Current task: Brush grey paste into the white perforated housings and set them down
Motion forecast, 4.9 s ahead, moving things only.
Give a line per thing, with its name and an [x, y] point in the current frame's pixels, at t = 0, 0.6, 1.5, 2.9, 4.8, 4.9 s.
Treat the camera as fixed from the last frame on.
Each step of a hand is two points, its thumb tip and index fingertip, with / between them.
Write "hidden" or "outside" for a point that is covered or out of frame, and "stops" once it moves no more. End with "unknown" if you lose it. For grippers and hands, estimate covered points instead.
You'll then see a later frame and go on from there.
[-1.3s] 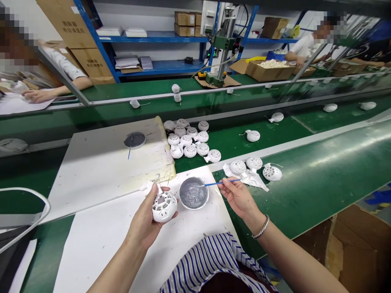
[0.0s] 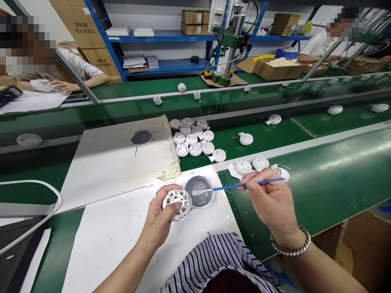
thin blue brush: [238, 186] [251, 185] [209, 189] [226, 185] [236, 190] [229, 189]
white perforated housing: [177, 204] [52, 183] hidden hidden hidden hidden
white perforated housing: [182, 150] [182, 150] [183, 169] [184, 199] [59, 165] [59, 165]
left hand: [183, 202]/[182, 190] [147, 154]/[143, 149] [184, 160]/[185, 157] [180, 180]/[187, 184] [154, 151]/[150, 143] [174, 157]/[175, 151]
right hand: [246, 183]/[249, 183] [255, 184]/[258, 185] [208, 188]/[207, 190] [236, 180]/[239, 182] [235, 193]/[233, 190] [229, 192]/[226, 189]

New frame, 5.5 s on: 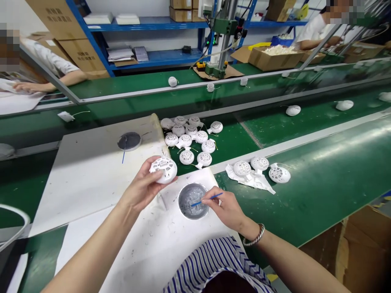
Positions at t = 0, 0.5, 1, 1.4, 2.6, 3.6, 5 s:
thin blue brush: [205, 200] [221, 198] [218, 189] [221, 196] [218, 200] [216, 198] [223, 200]
white perforated housing: [163, 170] [165, 205] [172, 213] [176, 220] outside hidden hidden
white perforated housing: [186, 157] [186, 157] [186, 157] [186, 157] [186, 157] [155, 193] [176, 218]
left hand: [165, 170]/[161, 158] [167, 193]/[166, 188] [169, 192]/[172, 192] [177, 202]/[178, 199] unknown
right hand: [203, 200]/[203, 203] [225, 194]/[229, 194] [231, 184]/[233, 185] [226, 193]/[228, 192] [217, 201]/[217, 201] [219, 196]/[222, 195] [228, 197]/[232, 196]

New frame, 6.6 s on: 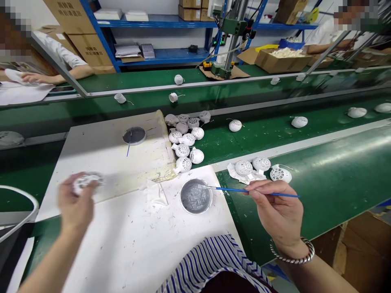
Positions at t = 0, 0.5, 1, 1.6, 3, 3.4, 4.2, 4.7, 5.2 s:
thin blue brush: [249, 191] [247, 190] [223, 196] [210, 194] [228, 188] [233, 195] [229, 198] [248, 190] [227, 194]
white perforated housing: [183, 164] [183, 164] [183, 164] [186, 159] [171, 217] [176, 215] [178, 216] hidden hidden
right hand: [252, 193]/[259, 193] [248, 191]/[253, 191] [222, 196]/[222, 196] [208, 193]/[208, 195] [239, 184]/[241, 185] [248, 190]/[251, 191] [234, 196]/[240, 195] [254, 190]/[260, 191] [227, 195]/[227, 194]

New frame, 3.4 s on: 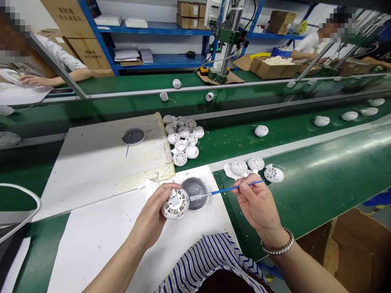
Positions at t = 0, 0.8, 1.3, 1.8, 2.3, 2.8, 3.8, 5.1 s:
thin blue brush: [227, 190] [223, 192] [241, 185] [223, 191] [212, 193] [222, 183] [224, 194] [269, 186]
white perforated housing: [180, 159] [180, 159] [180, 159] [180, 159] [185, 159] [147, 150] [168, 214] [166, 232]
left hand: [171, 187]/[180, 188] [182, 204]/[184, 189] unknown
right hand: [241, 184]/[244, 186] [228, 190]/[233, 189] [246, 185]/[251, 185] [222, 192]/[223, 191] [209, 193]/[209, 195] [226, 179]/[229, 180] [236, 187]/[239, 189] [264, 205]/[261, 209]

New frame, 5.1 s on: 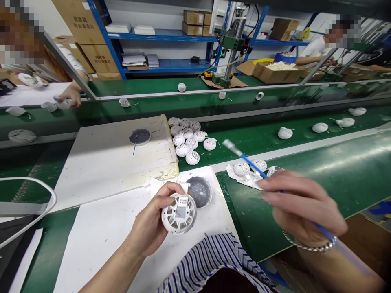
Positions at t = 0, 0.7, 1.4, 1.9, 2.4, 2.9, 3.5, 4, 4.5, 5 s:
thin blue brush: [269, 179] [209, 184] [212, 196] [219, 198] [253, 184] [242, 181] [225, 186] [211, 190] [206, 189] [222, 183]
white perforated housing: [179, 213] [194, 217] [190, 215] [172, 199] [61, 177] [61, 177] hidden hidden hidden hidden
white perforated housing: [182, 150] [182, 150] [182, 150] [182, 150] [182, 150] [180, 143] [160, 189] [151, 190] [155, 184] [158, 185]
left hand: [176, 198]/[181, 196] [189, 206]/[193, 201] [195, 215]/[186, 199] [173, 194]/[165, 187] [119, 152]/[113, 146] [185, 150]/[185, 140] [152, 190]/[154, 177] [152, 185]/[150, 175] [156, 182]/[153, 170] [160, 182]/[157, 171]
right hand: [265, 197]/[261, 197] [214, 217]/[208, 216] [209, 237]/[199, 222] [222, 225]/[204, 217] [248, 187]/[241, 181] [244, 185]/[242, 180] [225, 187]/[222, 186] [212, 191]/[207, 191] [206, 188]/[206, 188] [228, 181]/[229, 182]

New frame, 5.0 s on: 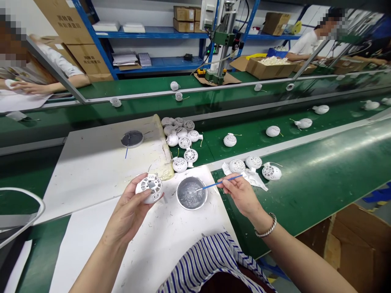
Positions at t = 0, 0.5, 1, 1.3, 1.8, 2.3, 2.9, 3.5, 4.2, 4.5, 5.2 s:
thin blue brush: [217, 183] [213, 178] [223, 192] [230, 217] [196, 192] [205, 189] [198, 194] [237, 183] [215, 188] [206, 191] [211, 188]
white perforated housing: [149, 190] [166, 195] [172, 197] [171, 199] [186, 246] [184, 218] [180, 215] [24, 185] [24, 185] [24, 185] hidden
white perforated housing: [180, 164] [180, 164] [180, 164] [180, 164] [180, 164] [180, 164] [180, 164] [180, 164] [150, 171] [141, 180] [149, 197]
left hand: [151, 186]/[148, 175] [170, 196]/[167, 179] [173, 200]/[171, 179] [171, 203]/[170, 181] [172, 267]/[191, 222] [193, 229]/[183, 201] [189, 221]/[181, 203] unknown
right hand: [222, 181]/[224, 181] [224, 175]/[224, 176] [229, 194]/[228, 193] [238, 225]/[227, 230] [206, 228]/[191, 230] [212, 228]/[197, 217] [207, 232]/[192, 220] [234, 185]/[224, 175] [216, 189]/[213, 189] [208, 191]/[207, 191] [214, 184]/[216, 185]

